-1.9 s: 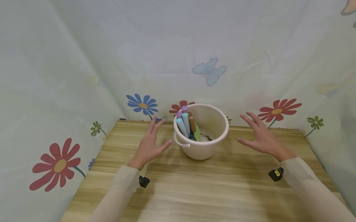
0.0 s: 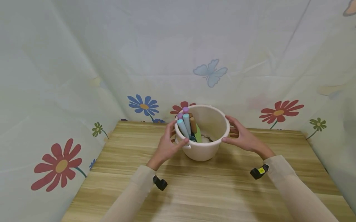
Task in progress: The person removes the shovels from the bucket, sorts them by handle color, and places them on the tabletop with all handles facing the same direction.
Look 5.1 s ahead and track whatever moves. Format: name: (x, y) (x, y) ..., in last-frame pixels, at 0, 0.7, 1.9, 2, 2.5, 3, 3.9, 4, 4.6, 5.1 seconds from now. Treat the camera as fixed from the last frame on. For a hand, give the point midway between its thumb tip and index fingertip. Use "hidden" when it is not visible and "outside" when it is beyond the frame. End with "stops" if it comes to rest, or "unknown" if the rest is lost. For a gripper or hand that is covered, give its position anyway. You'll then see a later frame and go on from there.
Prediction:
white plastic bucket: (202, 133) (201, 133) (182, 132) (181, 132) (172, 132) (160, 132) (147, 130) stops
left hand: (179, 129) (178, 128) (159, 129) unknown
right hand: (219, 127) (218, 127) (198, 125) (196, 125) (188, 125) (176, 123) (162, 122) (162, 122) (163, 121) (174, 121)

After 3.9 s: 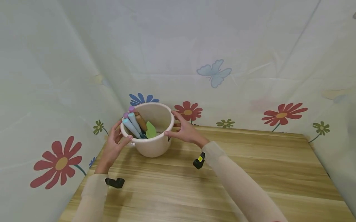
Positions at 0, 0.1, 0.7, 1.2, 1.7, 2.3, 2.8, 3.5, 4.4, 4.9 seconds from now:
right hand: (164, 121) (164, 121) (165, 121) (176, 121) (182, 123) (186, 119) (182, 114) (178, 110) (162, 104) (151, 105)

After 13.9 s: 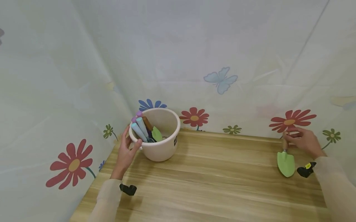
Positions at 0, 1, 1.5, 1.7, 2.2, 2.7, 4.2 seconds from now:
green shovel with wooden handle: (285, 155) (286, 163) (286, 162) (286, 162) (285, 162) (285, 162) (283, 165)
right hand: (278, 133) (275, 141) (273, 141) (273, 141) (272, 140) (273, 140) (273, 137)

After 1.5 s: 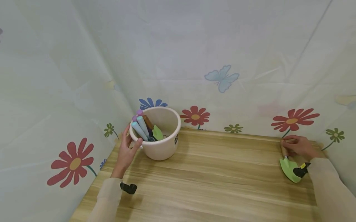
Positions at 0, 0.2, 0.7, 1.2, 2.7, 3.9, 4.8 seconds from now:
right hand: (275, 140) (275, 140) (274, 140) (275, 140) (275, 136) (258, 131) (244, 127)

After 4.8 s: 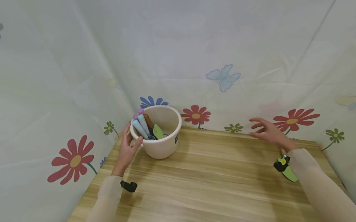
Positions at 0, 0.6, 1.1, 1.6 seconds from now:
right hand: (244, 127) (233, 121) (221, 115) (208, 105)

